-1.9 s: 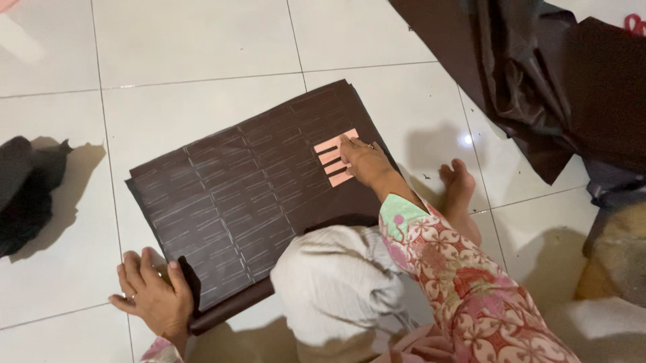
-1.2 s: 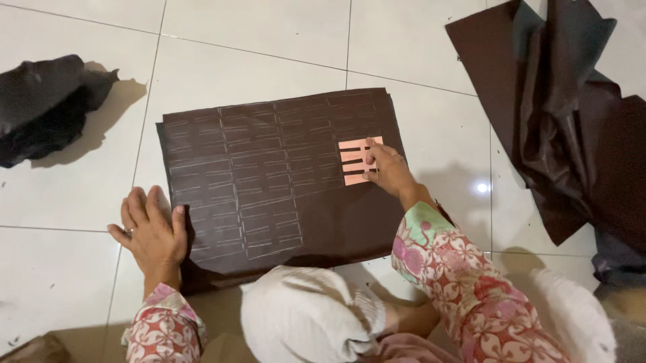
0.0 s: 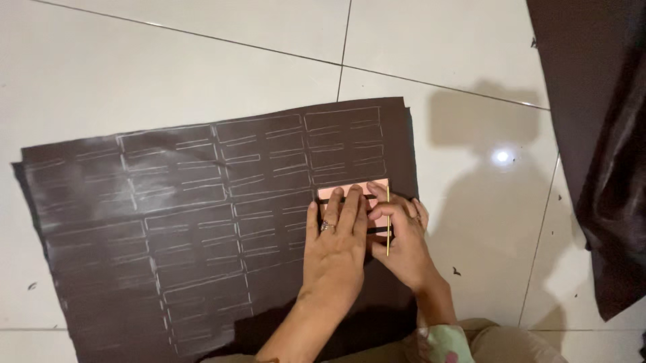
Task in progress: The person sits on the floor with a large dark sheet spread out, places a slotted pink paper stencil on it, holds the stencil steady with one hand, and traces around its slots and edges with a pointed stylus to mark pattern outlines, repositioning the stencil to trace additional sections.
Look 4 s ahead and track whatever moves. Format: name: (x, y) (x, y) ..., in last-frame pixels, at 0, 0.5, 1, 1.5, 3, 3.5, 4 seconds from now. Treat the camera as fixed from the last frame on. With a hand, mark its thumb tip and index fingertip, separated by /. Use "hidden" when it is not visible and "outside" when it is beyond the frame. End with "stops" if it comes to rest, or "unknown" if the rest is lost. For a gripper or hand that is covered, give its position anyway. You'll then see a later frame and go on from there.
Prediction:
thin gold stylus: (389, 219) (428, 207) (423, 202) (420, 204) (399, 215) (411, 215) (418, 213)
left hand: (350, 248)/(358, 199) (345, 258)/(364, 197) (342, 254)/(366, 199) (350, 255)/(365, 199) (335, 256)/(366, 199) (339, 256)/(367, 201) (344, 253)/(365, 198)
right hand: (369, 239)/(375, 215) (414, 201)/(412, 179) (407, 198)/(410, 187) (394, 199)/(405, 195) (377, 202)/(381, 207) (389, 200)/(394, 205) (396, 198)/(404, 201)

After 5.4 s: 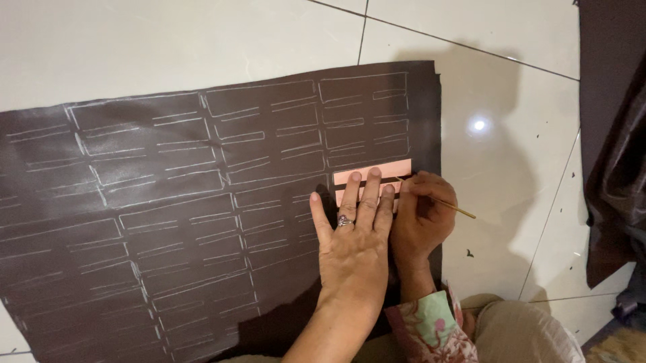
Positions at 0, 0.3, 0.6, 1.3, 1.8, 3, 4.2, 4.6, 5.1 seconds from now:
thin gold stylus: (437, 198) (444, 199) (447, 199) (466, 180) (452, 180) (455, 182) (453, 183) (456, 187) (461, 203)
left hand: (358, 248)/(387, 183) (355, 249)/(385, 185) (359, 248)/(386, 184) (403, 229)/(399, 172) (404, 218)/(403, 172) (405, 221)/(404, 173) (405, 220)/(403, 173) (407, 222)/(404, 173) (377, 202)/(395, 169)
right hand: (406, 182)/(417, 187) (417, 183)/(425, 186) (420, 182)/(430, 187) (440, 168)/(454, 169) (426, 169)/(438, 170) (427, 172)/(437, 172) (426, 173)/(431, 173) (431, 177)/(437, 177) (426, 191)/(441, 192)

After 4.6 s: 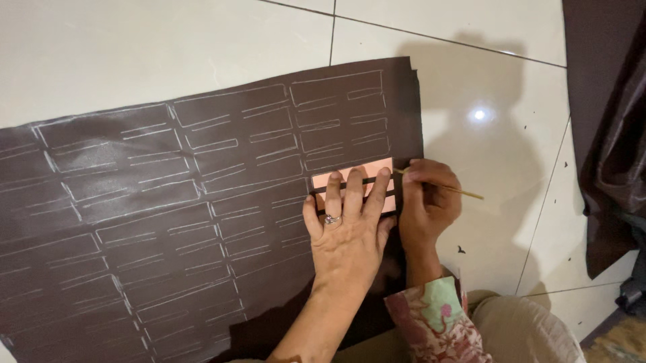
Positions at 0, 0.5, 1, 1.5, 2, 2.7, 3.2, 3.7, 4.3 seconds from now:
thin gold stylus: (439, 185) (442, 201) (409, 202) (413, 202) (429, 201) (441, 212) (413, 217) (406, 217) (423, 215)
left hand: (391, 222)/(384, 173) (358, 204)/(373, 169) (354, 197)/(358, 144) (353, 198)/(359, 145) (354, 199)/(360, 145) (350, 199)/(358, 145) (351, 203)/(361, 147) (353, 202)/(365, 150) (359, 210)/(379, 193)
right hand: (414, 175)/(419, 175) (408, 190)/(422, 191) (379, 191)/(393, 195) (385, 187)/(392, 194) (399, 185)/(410, 190) (410, 196)/(424, 202) (381, 205)/(392, 209) (380, 205)/(387, 208) (396, 198)/(403, 204)

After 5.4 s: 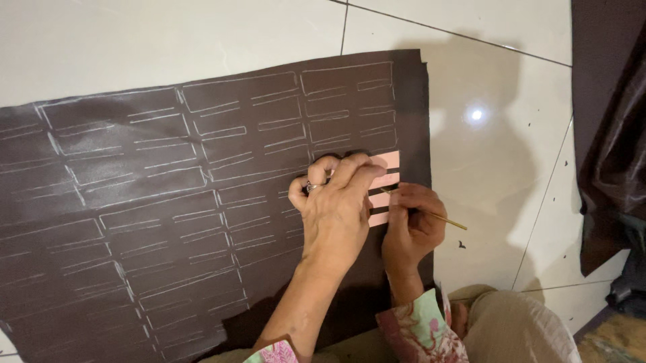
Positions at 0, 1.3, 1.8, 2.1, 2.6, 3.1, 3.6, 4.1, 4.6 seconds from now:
thin gold stylus: (425, 210) (433, 210) (414, 199) (402, 199) (376, 196) (372, 195) (377, 196) (388, 200) (398, 201)
left hand: (359, 199)/(380, 175) (361, 197)/(383, 182) (359, 188)/(337, 124) (334, 193)/(276, 110) (323, 197)/(269, 111) (322, 195)/(274, 109) stops
right hand: (397, 195)/(407, 200) (409, 192)/(413, 196) (387, 190)/(400, 190) (372, 187)/(385, 187) (345, 192)/(358, 186) (339, 190)/(350, 183) (346, 189)/(356, 186) (358, 185)/(365, 184) (371, 187)/(377, 187)

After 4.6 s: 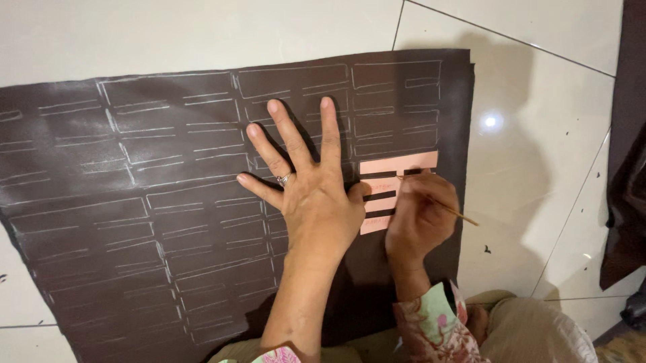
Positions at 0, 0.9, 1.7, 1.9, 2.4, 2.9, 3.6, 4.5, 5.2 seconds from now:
thin gold stylus: (438, 201) (409, 208) (434, 212) (449, 204) (412, 196) (408, 198) (404, 201) stops
left hand: (362, 189)/(328, 100) (354, 187)/(331, 102) (358, 189)/(331, 102) (359, 188)/(330, 102) (358, 189)/(327, 103) (352, 191)/(327, 100) (341, 193)/(327, 103) (349, 181)/(325, 102) (344, 184)/(326, 101)
right hand: (409, 185)/(418, 185) (375, 199)/(379, 202) (406, 192)/(404, 197) (417, 188)/(424, 193) (380, 185)/(388, 184) (376, 189)/(380, 191) (373, 187)/(376, 193) (372, 189)/(376, 194) (373, 192)/(375, 199)

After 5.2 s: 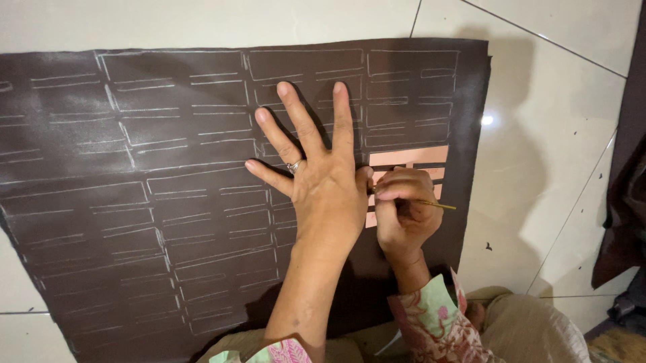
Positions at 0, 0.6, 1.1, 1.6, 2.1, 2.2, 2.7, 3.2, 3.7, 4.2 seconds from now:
thin gold stylus: (415, 200) (415, 199) (415, 198) (414, 200) (415, 198) (415, 199) (449, 191) (427, 203) (421, 205) (420, 206)
left hand: (353, 175)/(339, 88) (353, 176)/(339, 89) (352, 174)/(340, 88) (352, 174)/(340, 88) (354, 175)/(341, 87) (353, 176)/(340, 88) (357, 174)/(339, 86) (373, 177)/(338, 86) (367, 184)/(342, 89) (368, 184)/(345, 89)
right hand: (382, 186)/(384, 192) (382, 186)/(383, 193) (381, 184)/(383, 191) (381, 186)/(385, 191) (383, 185)/(385, 191) (382, 186)/(383, 192) (416, 185)/(428, 187) (394, 193)/(404, 197) (387, 195)/(394, 200) (387, 194)/(392, 198)

